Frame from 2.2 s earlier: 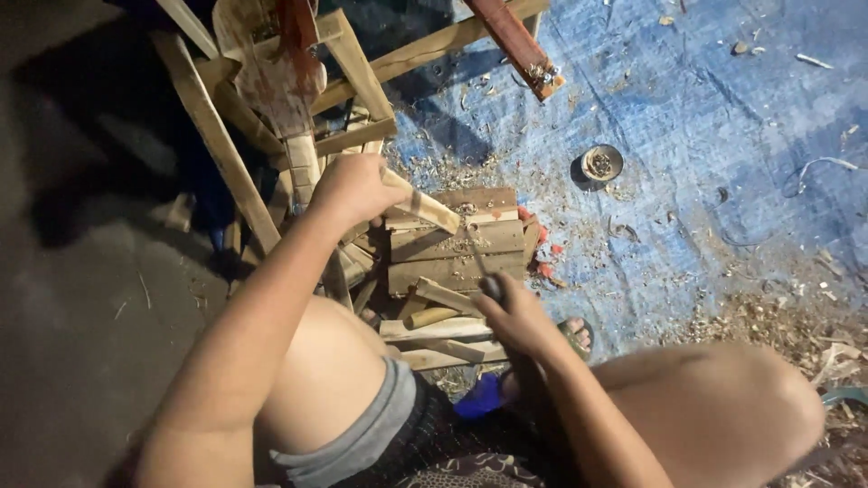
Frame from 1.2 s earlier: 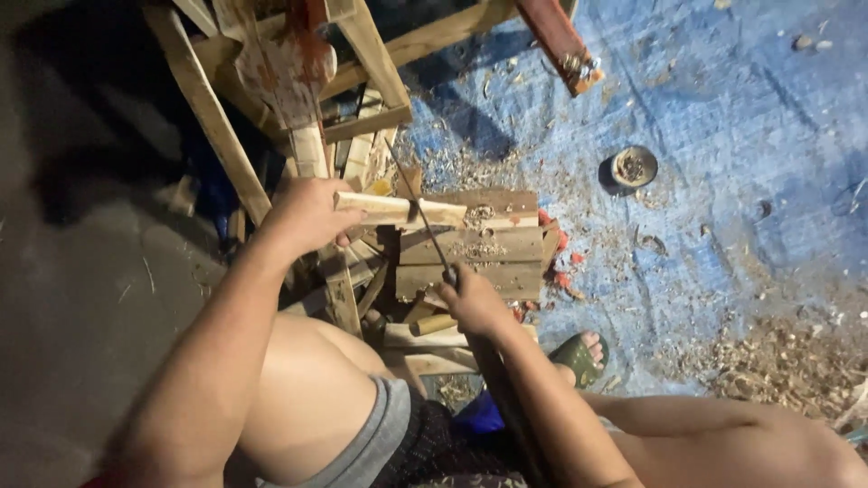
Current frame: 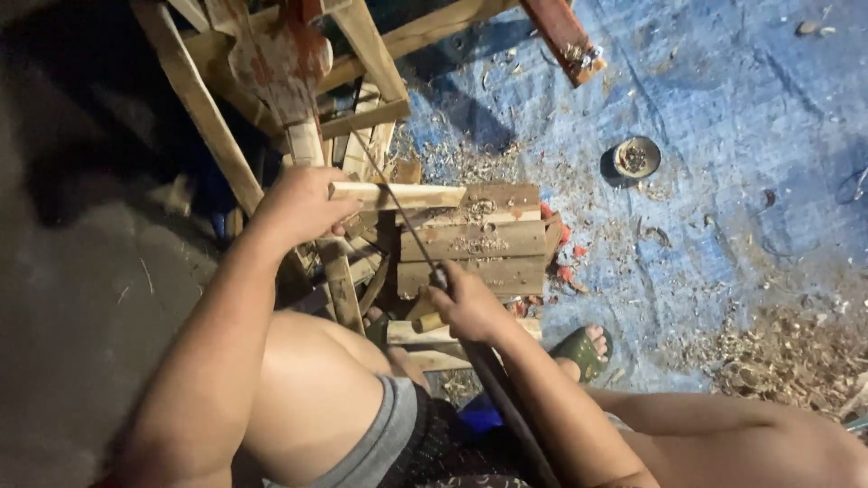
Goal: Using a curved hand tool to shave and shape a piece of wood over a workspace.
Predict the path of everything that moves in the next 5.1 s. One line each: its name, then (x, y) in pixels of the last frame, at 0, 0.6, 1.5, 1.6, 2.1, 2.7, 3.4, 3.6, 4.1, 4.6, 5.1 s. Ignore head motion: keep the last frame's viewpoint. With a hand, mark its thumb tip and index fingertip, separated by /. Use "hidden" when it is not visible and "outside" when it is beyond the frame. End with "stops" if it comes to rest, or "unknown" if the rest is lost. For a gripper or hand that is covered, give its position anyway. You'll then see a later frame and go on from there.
long-handled curved machete: (446, 290) (459, 280) (449, 287) (479, 274) (459, 277) (466, 282) (451, 285) (489, 280) (470, 280) (473, 285) (460, 286)
left hand: (353, 212)/(352, 208) (353, 203)/(346, 200) (350, 199)/(345, 201) (349, 201)/(344, 199) (352, 196)/(341, 185) (344, 200)/(336, 190) (348, 196)/(338, 186) (346, 198)/(338, 190) (333, 170)/(332, 175) (318, 155)/(320, 162) (312, 156)/(313, 166)
right hand: (431, 294)/(437, 286) (438, 282)/(440, 278) (436, 284)/(435, 271) (458, 272)/(461, 264) (438, 278)/(436, 278) (447, 276)/(449, 277) (438, 282)/(437, 275) (464, 274)/(467, 275) (448, 281)/(448, 274) (448, 280)/(450, 276) (440, 278)/(443, 270)

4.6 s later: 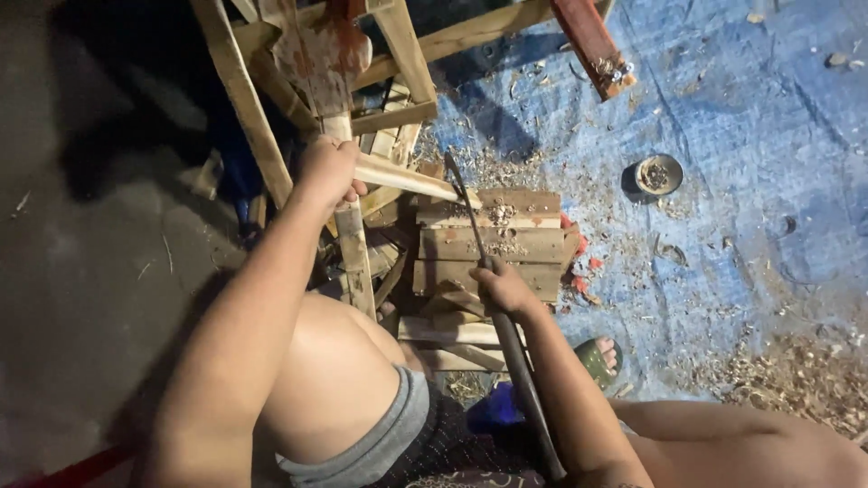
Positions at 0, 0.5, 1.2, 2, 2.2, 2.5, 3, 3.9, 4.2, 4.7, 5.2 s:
long-handled curved machete: (492, 281) (478, 282) (459, 290) (497, 284) (453, 295) (494, 286) (494, 289) (490, 286) (507, 280) (508, 279) (500, 281)
left hand: (349, 145)/(350, 151) (343, 146)/(343, 156) (337, 142)/(343, 156) (337, 151)/(342, 164) (337, 148)/(340, 164) (337, 151)/(340, 164) (339, 152)/(342, 167) (334, 154)/(340, 168) (334, 149)/(337, 161) stops
right hand: (468, 274)/(470, 271) (459, 272)/(462, 265) (440, 295)/(444, 277) (472, 280)/(473, 277) (442, 295)/(444, 287) (466, 282)/(473, 279) (466, 288)/(470, 282) (466, 284)/(469, 279) (479, 275)/(484, 270) (484, 276)/(490, 275) (472, 278)/(480, 275)

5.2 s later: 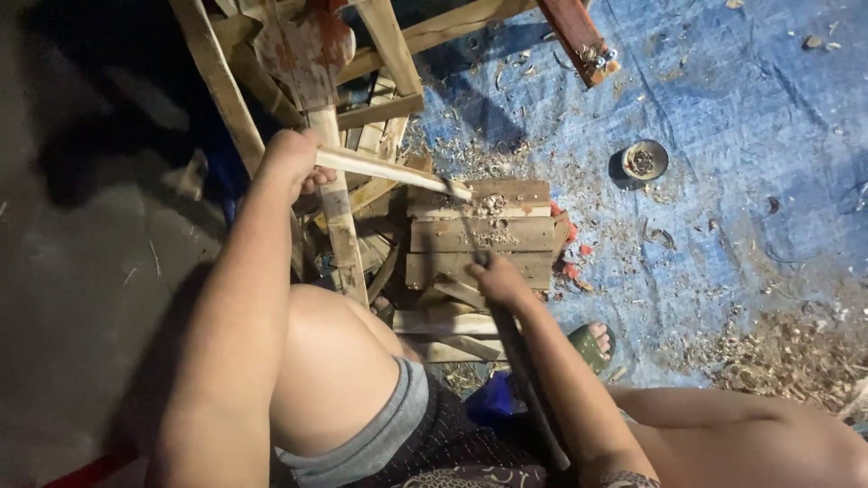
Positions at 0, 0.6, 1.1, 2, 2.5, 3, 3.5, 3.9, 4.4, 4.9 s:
pale tapered wooden stick: (384, 171) (412, 185) (419, 183) (415, 185) (413, 181) (411, 179) (421, 190) (415, 184) (413, 184) (425, 184)
left hand: (319, 141)/(320, 154) (390, 180)/(376, 160) (407, 179)/(392, 158) (391, 170)/(386, 158) (392, 175)/(391, 158) (411, 181)/(389, 157) (405, 177)/(408, 161) (386, 186)/(383, 152) (384, 187)/(383, 161) (385, 181)/(400, 150)
right hand: (460, 272)/(469, 269) (452, 276)/(454, 271) (460, 274)/(462, 276) (477, 271)/(484, 274) (466, 273)/(470, 276) (456, 277)/(458, 280) (452, 276)/(458, 274) (454, 274)/(457, 274) (467, 271)/(474, 272) (478, 269)/(483, 271)

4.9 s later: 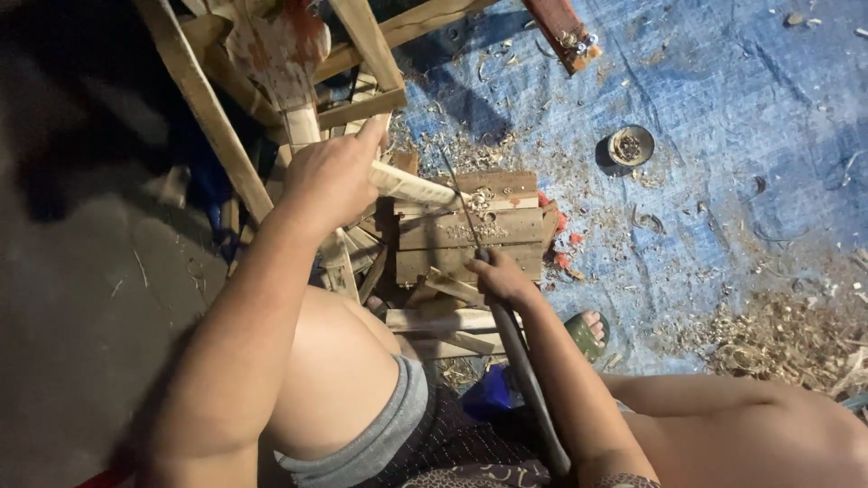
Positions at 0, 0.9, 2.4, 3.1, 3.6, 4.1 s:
pale tapered wooden stick: (403, 183) (394, 177) (386, 170) (394, 172) (387, 169) (396, 165)
left hand: (362, 182)/(374, 149) (360, 174)/(366, 156) (352, 179)/(351, 157) (345, 168)/(354, 158) (347, 167)/(357, 152) (382, 170)/(359, 140)

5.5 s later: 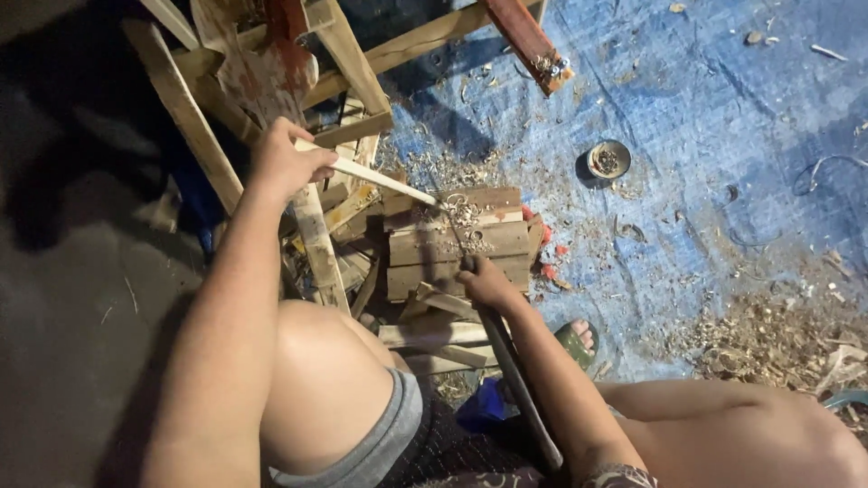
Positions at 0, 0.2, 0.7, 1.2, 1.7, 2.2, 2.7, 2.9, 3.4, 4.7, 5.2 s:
pale tapered wooden stick: (365, 172) (366, 173) (368, 170) (368, 174) (372, 180) (376, 189) (382, 178) (385, 182) (403, 183) (390, 192) (381, 199)
long-handled curved machete: (475, 278) (446, 283) (453, 280) (466, 276) (473, 275) (475, 276) (457, 286) (455, 284) (461, 287) (518, 345) (460, 292)
left hand: (331, 162)/(307, 148) (325, 154)/(302, 143) (327, 154)/(305, 144) (346, 168)/(328, 132) (349, 197)/(345, 156) (352, 204)/(342, 168) (352, 190)/(362, 169) (355, 192)/(358, 170) (380, 191)/(369, 165) (370, 187)/(347, 199) (354, 201)/(337, 210)
right hand: (452, 281)/(457, 272) (426, 289)/(428, 273) (429, 294)/(432, 267) (446, 274)/(447, 262) (453, 274)/(453, 271) (457, 271)/(458, 272) (435, 291)/(436, 272) (433, 289)/(435, 268) (442, 289)/(448, 267) (497, 346)/(501, 338) (442, 285)/(440, 290)

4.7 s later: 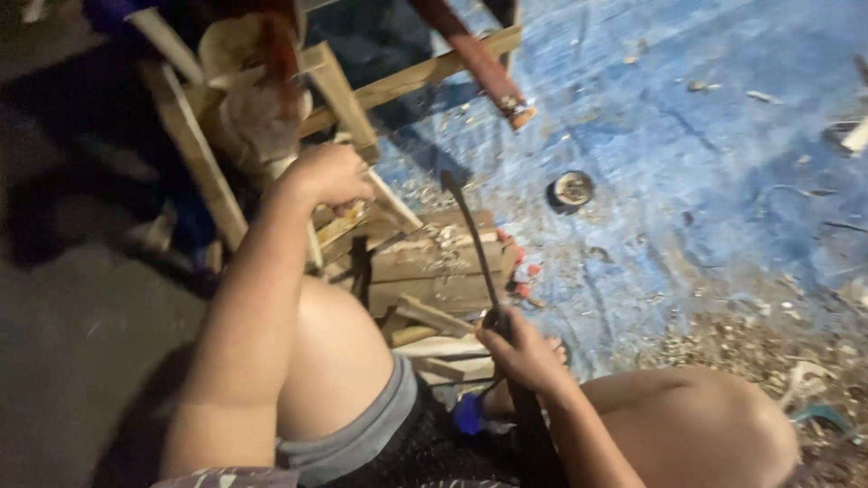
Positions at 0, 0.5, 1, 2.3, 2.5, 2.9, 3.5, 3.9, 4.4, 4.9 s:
pale tapered wooden stick: (388, 197) (380, 204) (371, 207) (361, 201) (362, 200) (362, 201) (366, 205) stops
long-handled curved machete: (503, 332) (450, 281) (445, 272) (447, 281) (444, 278) (453, 276) (433, 281) (430, 279) (421, 285) (418, 284)
left hand: (371, 192)/(351, 202) (356, 205)/(341, 214) (344, 209)/(331, 225) (344, 210)/(322, 219) (341, 212)/(322, 218) (339, 210)/(322, 219) (342, 210)/(324, 218) (346, 209)/(328, 218) (338, 203)/(322, 214) (338, 203)/(315, 211)
right hand: (484, 333)/(487, 328) (434, 275)/(432, 280) (427, 264)/(426, 277) (433, 276)/(432, 282) (429, 273)/(428, 283) (434, 273)/(435, 280) (419, 268)/(419, 279) (415, 274)/(415, 282) (408, 281)/(405, 285) (403, 281)/(403, 284)

